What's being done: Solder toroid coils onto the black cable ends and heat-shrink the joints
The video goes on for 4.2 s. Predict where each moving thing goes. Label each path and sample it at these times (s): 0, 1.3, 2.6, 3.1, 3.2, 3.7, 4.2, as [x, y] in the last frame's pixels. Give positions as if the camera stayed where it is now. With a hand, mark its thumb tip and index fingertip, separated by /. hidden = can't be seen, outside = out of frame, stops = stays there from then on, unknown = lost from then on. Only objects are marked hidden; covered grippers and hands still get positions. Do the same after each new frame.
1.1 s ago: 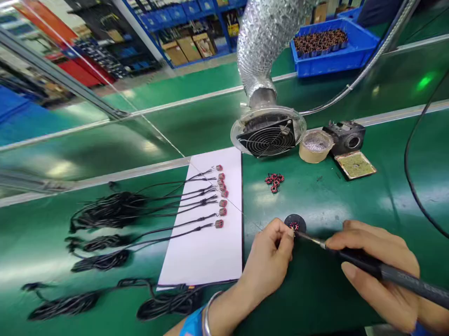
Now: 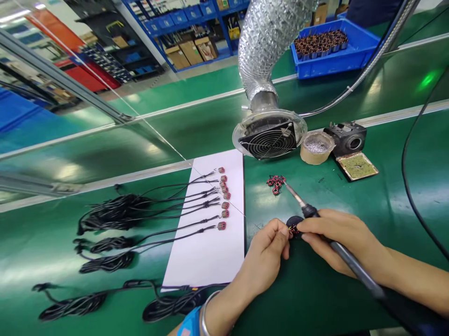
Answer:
soldering iron: [337, 246] [323, 251] [328, 248] [380, 247] [381, 248] [381, 253] [385, 258]
bundled black cable: [174, 305] [173, 304] [177, 310] [184, 302] [185, 302] [188, 299] [189, 298]
left hand: [288, 226]/[288, 244] [294, 226]/[290, 246] [305, 228]/[294, 241] [300, 225]/[295, 234] stops
right hand: [311, 232]/[299, 232] [304, 237]/[290, 228] [310, 232]/[294, 235] [355, 243]/[342, 231] [353, 241]/[340, 235] [353, 247]/[336, 240] [357, 256]/[339, 242]

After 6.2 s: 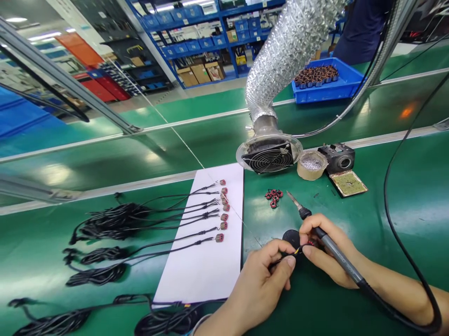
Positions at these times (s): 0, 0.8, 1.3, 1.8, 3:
red copper-wound toroid coil: [309, 245] [308, 265] [313, 259] stops
thin silver solder wire: [239, 217] [240, 220] [239, 220] [239, 222] [234, 229]
left hand: [293, 257]/[296, 260] [293, 257]/[296, 272] [296, 263]/[297, 275] [295, 263]/[298, 267] [292, 265]/[296, 276]
right hand: [304, 250]/[304, 240] [302, 256]/[293, 245] [305, 262]/[293, 241] [308, 265]/[293, 243] [309, 284]/[299, 247]

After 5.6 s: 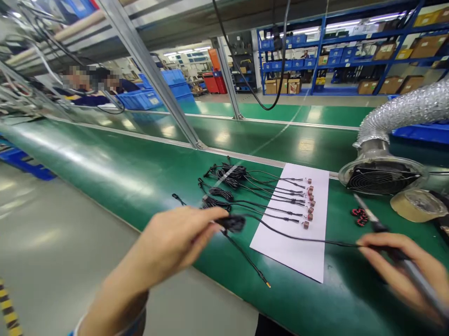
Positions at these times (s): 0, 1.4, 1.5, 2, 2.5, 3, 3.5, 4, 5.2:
soldering iron: [398, 257] [392, 251] [377, 240] [419, 284] [415, 284] [436, 298] [430, 280] [431, 285] [432, 292]
bundled black cable: [228, 223] [221, 193] stops
bundled black cable: [221, 231] [231, 246] [237, 253] [244, 252] [248, 253] stops
red copper-wound toroid coil: hidden [362, 223] [362, 223] [393, 267] [389, 266] [391, 268] [398, 269] [391, 269] [398, 270]
thin silver solder wire: [253, 152] [299, 183] [307, 189] [323, 208] [325, 209] [332, 211] [330, 214] [332, 211] [345, 208]
left hand: [218, 225]/[227, 214] [303, 304]/[305, 309] [322, 316]/[321, 317] [367, 303]/[368, 296] [371, 269]/[373, 276] [394, 276]/[382, 285] [384, 274]/[374, 282] [378, 261]/[372, 272] [383, 268]/[391, 276]
right hand: [361, 253]/[365, 241] [368, 230]/[381, 231] [359, 226]/[373, 226] [389, 266]/[398, 266] [394, 274]/[399, 275] [407, 282]/[408, 278] [404, 265]/[408, 261] [416, 276]/[399, 264] [413, 275]/[397, 258]

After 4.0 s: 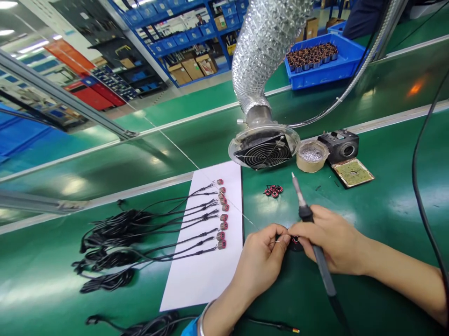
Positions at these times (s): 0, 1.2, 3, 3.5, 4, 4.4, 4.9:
soldering iron: [316, 243] [318, 248] [323, 237] [323, 251] [328, 251] [322, 256] [316, 266]
bundled black cable: [151, 327] [151, 327] outside outside outside outside outside
red copper-wound toroid coil: [295, 240] [297, 239] [289, 247] [290, 246] hidden hidden hidden
thin silver solder wire: [237, 209] [239, 204] [215, 195] [216, 204] [232, 202] [232, 196] [232, 200]
left hand: [287, 235]/[289, 246] [284, 247]/[297, 245] [284, 263]/[295, 286] [290, 271]/[290, 269] [284, 252]/[283, 261] [289, 270]/[285, 273] [295, 268]/[295, 274]
right hand: [306, 239]/[291, 238] [307, 238]/[288, 233] [299, 257]/[300, 240] [297, 254]/[300, 252] [297, 254]/[298, 245] [293, 260]/[293, 257] [297, 260]/[284, 263]

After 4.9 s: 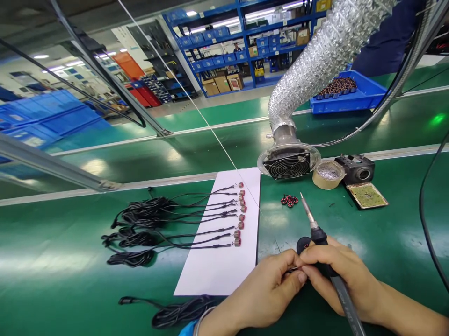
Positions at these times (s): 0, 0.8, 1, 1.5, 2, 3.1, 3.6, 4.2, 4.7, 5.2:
soldering iron: [331, 271] [362, 271] [381, 270] [378, 266] [378, 268] [378, 278] [381, 277] [361, 262] [334, 270] [339, 266]
bundled black cable: [182, 313] [185, 308] [185, 307] [190, 305] [191, 304] [194, 302] stops
thin silver solder wire: [256, 202] [254, 209] [254, 205] [256, 208] [256, 211] stops
left hand: [310, 272]/[307, 281] [302, 251]/[297, 261] [301, 247]/[298, 256] [301, 247]/[297, 256] [301, 246]/[297, 256] [301, 247]/[299, 257] [301, 247]/[297, 258] [302, 253]/[301, 265] [303, 257]/[303, 268] [302, 252]/[298, 267]
right hand: [312, 265]/[303, 263] [337, 261]/[321, 240] [356, 265]/[339, 245] [352, 257]/[339, 253] [350, 260]/[336, 255] [352, 272]/[337, 264] [357, 272]/[341, 262] [332, 249]/[320, 235] [317, 255]/[304, 257] [325, 255]/[308, 248]

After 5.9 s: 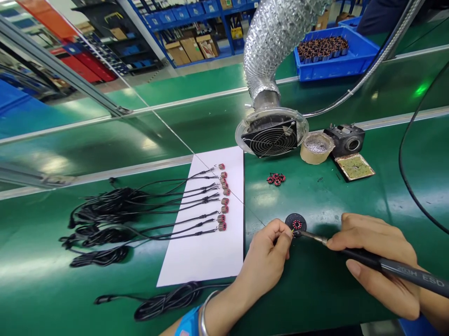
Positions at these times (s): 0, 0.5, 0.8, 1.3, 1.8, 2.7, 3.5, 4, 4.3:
soldering iron: [375, 262] [372, 267] [377, 267] [379, 267] [365, 249] [326, 235] [326, 244] [328, 245] [388, 246]
bundled black cable: [168, 301] [170, 299] [171, 298] [171, 299] [172, 298] [170, 299] [170, 301] [172, 304] [179, 303]
left hand: [288, 231]/[289, 245] [290, 231]/[291, 247] [291, 231]/[291, 247] [290, 231]/[290, 246] [290, 222]/[291, 240] [291, 228]/[290, 247] [296, 229]/[294, 246] [305, 229]/[296, 240] [301, 224]/[296, 233]
right hand: [353, 264]/[333, 252] [354, 267]/[332, 260] [358, 264]/[337, 256] [357, 264]/[336, 255] [331, 235]/[317, 218] [304, 229]/[292, 227] [306, 237]/[292, 231] [311, 232]/[298, 233] [347, 231]/[334, 210]

